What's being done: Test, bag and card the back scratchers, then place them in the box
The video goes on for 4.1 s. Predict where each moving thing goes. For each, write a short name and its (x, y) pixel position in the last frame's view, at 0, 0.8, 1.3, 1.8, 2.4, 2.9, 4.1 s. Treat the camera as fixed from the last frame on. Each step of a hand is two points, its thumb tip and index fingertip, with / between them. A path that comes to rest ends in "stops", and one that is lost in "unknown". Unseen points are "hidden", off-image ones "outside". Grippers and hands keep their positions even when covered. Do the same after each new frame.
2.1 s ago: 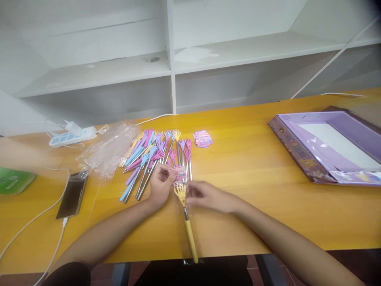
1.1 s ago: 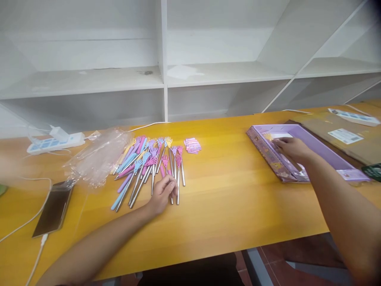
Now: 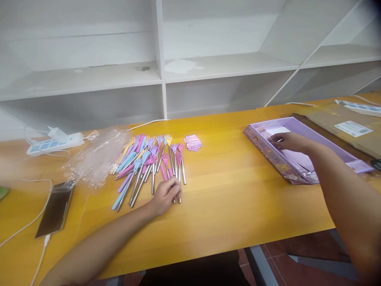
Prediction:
yellow back scratcher in clear bag: (282, 153) (278, 150) (275, 148) stops
pink back scratcher with telescopic metal shaft: (180, 173) (180, 173) (180, 173) (180, 173) (180, 173) (180, 173) (180, 184)
left hand: (180, 184)/(179, 193) (183, 189)/(181, 197) (183, 192)/(182, 199) (184, 194)/(182, 201) (180, 189)/(181, 193) (135, 160)/(136, 159) (127, 159)/(122, 157)
right hand: (271, 144)/(269, 144) (263, 123)/(256, 121) (187, 160)/(191, 163) (199, 147)/(197, 145) (196, 147)/(195, 140) (191, 157)/(188, 157) (185, 174)/(183, 175)

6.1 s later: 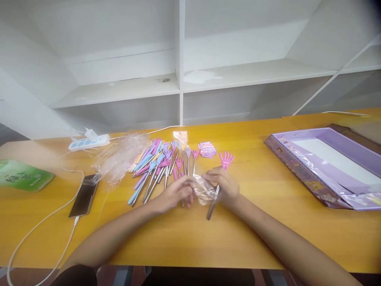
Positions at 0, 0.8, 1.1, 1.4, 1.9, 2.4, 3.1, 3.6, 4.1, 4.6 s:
pink back scratcher with telescopic metal shaft: (218, 187) (205, 180) (204, 179) (204, 178) (201, 176) (200, 177) (204, 176) (217, 165) (225, 162) (224, 164)
pink handle grip: (185, 185) (185, 185) (185, 185) (185, 185) (185, 185) hidden hidden (187, 177) (199, 180) (197, 181)
clear plastic bag with printed header: (192, 167) (187, 168) (187, 167) (185, 166) (159, 134) (155, 146) stops
left hand: (193, 190)/(199, 187) (188, 178)/(189, 175) (188, 182)/(189, 174) (189, 185)/(187, 173) (153, 160)/(159, 156) (184, 186)/(183, 185) (183, 192)/(184, 182) (176, 180)/(177, 182) (190, 182)/(186, 192) (191, 186)/(193, 190)
right hand: (205, 179)/(202, 178) (198, 178)/(192, 177) (197, 178)/(192, 177) (197, 176)/(193, 175) (198, 176)/(194, 176) (199, 174)/(196, 175) (199, 173)/(196, 174) (213, 166)/(206, 158) (220, 162)/(215, 154) (223, 160)/(220, 155)

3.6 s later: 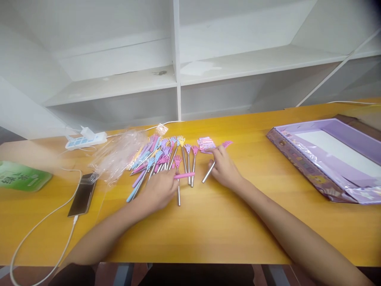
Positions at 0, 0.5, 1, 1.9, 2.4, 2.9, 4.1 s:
pink back scratcher with telescopic metal shaft: (215, 162) (222, 160) (221, 162) (210, 162) (209, 169) (207, 180) (195, 183)
pink handle grip: (184, 176) (195, 178) (193, 179) (183, 167) (183, 172) (187, 181) hidden
left hand: (174, 178)/(175, 179) (189, 180)/(184, 189) (189, 183)/(191, 187) (174, 174)/(177, 175) (179, 174)/(179, 174) (186, 184)/(188, 181) (142, 187)/(147, 190)
right hand: (212, 162)/(204, 154) (219, 158)/(214, 150) (222, 156)/(219, 150) (214, 166)/(210, 162) (215, 159)/(218, 173) (217, 173)/(213, 183) (243, 179)/(238, 186)

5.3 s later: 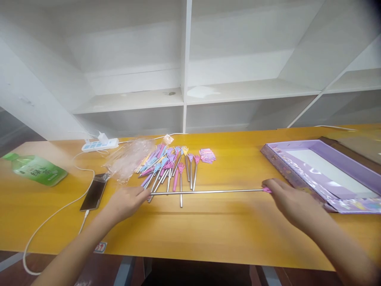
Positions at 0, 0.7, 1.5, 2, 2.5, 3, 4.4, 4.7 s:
pink back scratcher with telescopic metal shaft: (207, 191) (199, 206) (200, 206) (213, 200) (204, 199) (198, 205) (217, 201) (220, 199)
left hand: (147, 195)/(147, 197) (186, 207)/(182, 208) (177, 205)/(176, 206) (148, 198)/(147, 198) (173, 202)/(174, 200) (191, 208)/(186, 207) (145, 197)/(146, 198) (150, 198)/(152, 198)

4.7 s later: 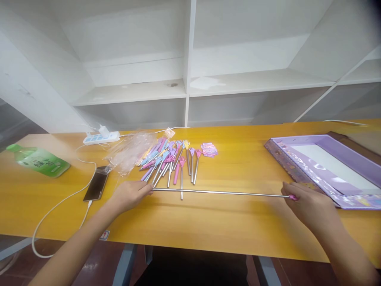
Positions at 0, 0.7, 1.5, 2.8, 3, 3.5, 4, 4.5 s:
pink back scratcher with telescopic metal shaft: (220, 193) (201, 195) (201, 177) (223, 171) (217, 173) (210, 178) (209, 176) (189, 183)
pink handle grip: hidden hidden (191, 188) (214, 182) (214, 187) (212, 196) (207, 195) (197, 190)
clear plastic bag with printed header: (160, 145) (160, 145) (160, 145) (157, 145) (166, 148) (191, 156) (177, 150) (164, 153)
left hand: (151, 190)/(153, 190) (195, 198)/(188, 197) (191, 193)/(194, 189) (162, 166)/(166, 161) (175, 178)/(181, 166) (191, 189)/(197, 182) (182, 179)/(182, 170) (174, 170)/(172, 169)
right hand: (284, 190)/(287, 200) (211, 185)/(208, 195) (200, 177)/(193, 179) (222, 159)/(221, 172) (218, 161)/(213, 172) (196, 178)/(197, 176) (204, 177)/(198, 169) (192, 186)/(188, 183)

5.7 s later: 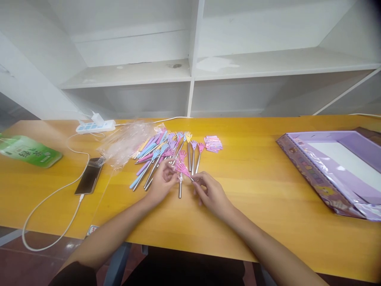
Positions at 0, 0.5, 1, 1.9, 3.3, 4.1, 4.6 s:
pink back scratcher with telescopic metal shaft: (192, 180) (188, 181) (174, 170) (183, 166) (187, 167) stops
pink handle grip: hidden (194, 190) (182, 183) (186, 178) stops
clear plastic bag with printed header: (170, 151) (171, 155) (164, 155) (182, 163) (187, 163) stops
left hand: (179, 174)/(175, 160) (185, 180)/(186, 170) (174, 169)/(172, 158) (191, 199)/(194, 177) (192, 192)/(193, 182) (191, 189)/(193, 182) (193, 192)/(193, 183)
right hand: (194, 182)/(191, 181) (190, 187)/(191, 185) (190, 198)/(186, 192) (192, 195)/(193, 189) (196, 193)/(194, 193) (196, 198)/(191, 198) (197, 203)/(197, 205)

